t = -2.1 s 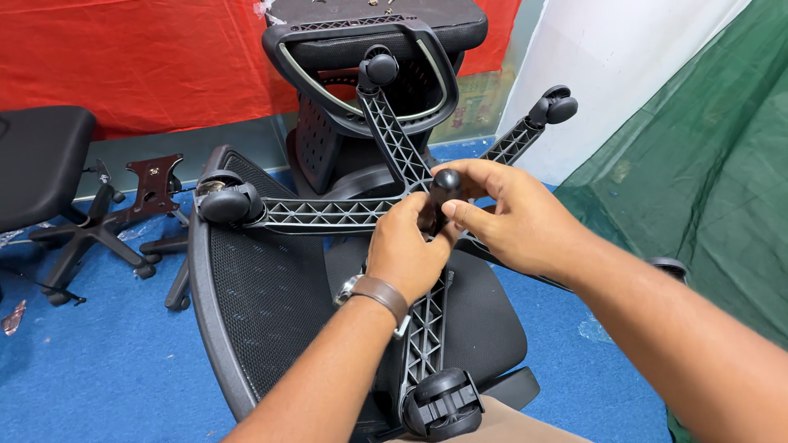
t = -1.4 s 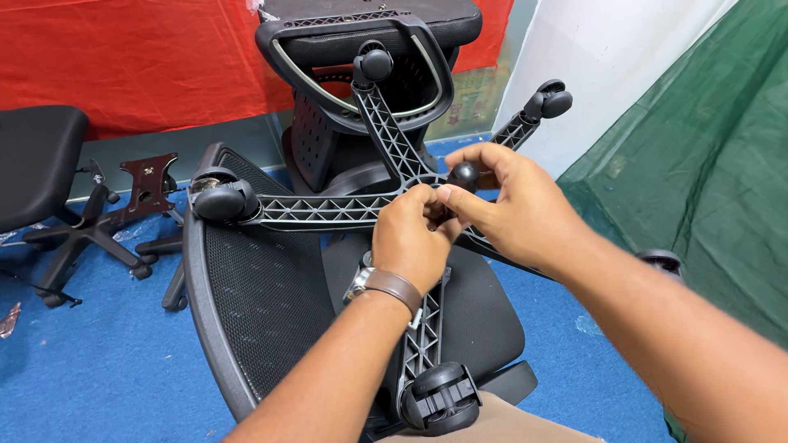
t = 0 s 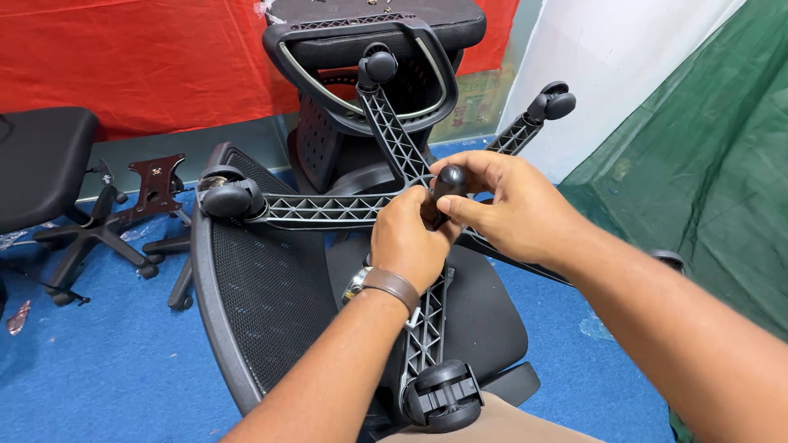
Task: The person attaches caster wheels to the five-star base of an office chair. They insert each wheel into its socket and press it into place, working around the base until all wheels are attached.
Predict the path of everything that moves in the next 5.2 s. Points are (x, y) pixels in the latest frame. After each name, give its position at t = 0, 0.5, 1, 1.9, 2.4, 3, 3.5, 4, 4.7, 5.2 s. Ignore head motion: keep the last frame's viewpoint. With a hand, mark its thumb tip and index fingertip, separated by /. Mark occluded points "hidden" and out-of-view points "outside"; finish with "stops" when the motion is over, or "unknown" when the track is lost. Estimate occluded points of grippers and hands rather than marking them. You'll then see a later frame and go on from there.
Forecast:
black-handled screwdriver: (445, 193) (461, 197) (449, 202) (467, 196) (466, 189) (464, 202) (458, 197) (460, 199) (471, 193) (468, 183)
left hand: (459, 219)/(439, 213) (471, 224)/(452, 217) (467, 227)/(449, 213) (465, 229)/(460, 220) (468, 226)/(450, 220) (465, 238)/(461, 227) (466, 229)/(454, 223) (468, 228)/(458, 221) (471, 228)/(462, 214) (461, 223)/(460, 214)
right hand: (448, 206)/(439, 181) (444, 201)/(437, 181) (452, 217)/(436, 188) (451, 203)/(443, 188) (446, 197)/(453, 177) (441, 212)/(447, 200) (441, 208)/(437, 194) (438, 204)/(437, 196) (458, 212)/(448, 184) (461, 197)/(448, 174)

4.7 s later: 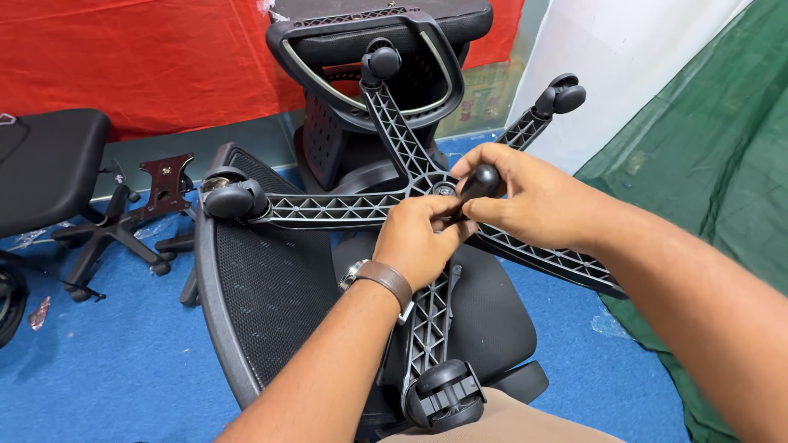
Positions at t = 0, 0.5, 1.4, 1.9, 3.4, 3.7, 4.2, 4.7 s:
black-handled screwdriver: (474, 191) (471, 181) (457, 186) (457, 185) (488, 178) (477, 187) (462, 207) (460, 195)
left hand: (474, 226)/(466, 212) (464, 221)/(464, 211) (471, 222)/(446, 218) (471, 221)/(447, 215) (470, 250)/(468, 245) (467, 253)/(465, 247) (466, 243)/(462, 226) (467, 236)/(454, 226)
right hand: (460, 209)/(451, 181) (464, 195)/(450, 172) (446, 194)/(441, 180) (450, 195)/(449, 180) (457, 169)/(478, 177) (447, 187)/(468, 187) (438, 218)/(449, 207) (450, 211)/(438, 183)

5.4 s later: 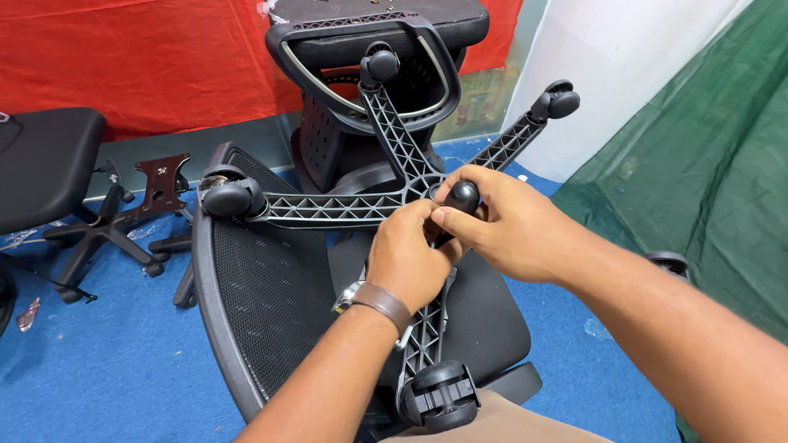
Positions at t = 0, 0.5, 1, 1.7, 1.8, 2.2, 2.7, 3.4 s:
black-handled screwdriver: (457, 206) (465, 209) (464, 210) (460, 202) (459, 207) (459, 203) (465, 219) (465, 196)
left hand: (465, 239)/(449, 223) (474, 243)/(466, 228) (471, 245)/(465, 230) (463, 237)/(445, 230) (464, 239)/(453, 225) (463, 234)/(453, 223) (467, 251)/(445, 242) (472, 231)/(462, 232)
right hand: (434, 215)/(442, 209) (443, 215)/(454, 212) (439, 215)/(447, 209) (434, 213)/(463, 205) (427, 219)/(447, 202) (439, 210)/(457, 203) (430, 228)/(456, 223) (448, 192)/(459, 193)

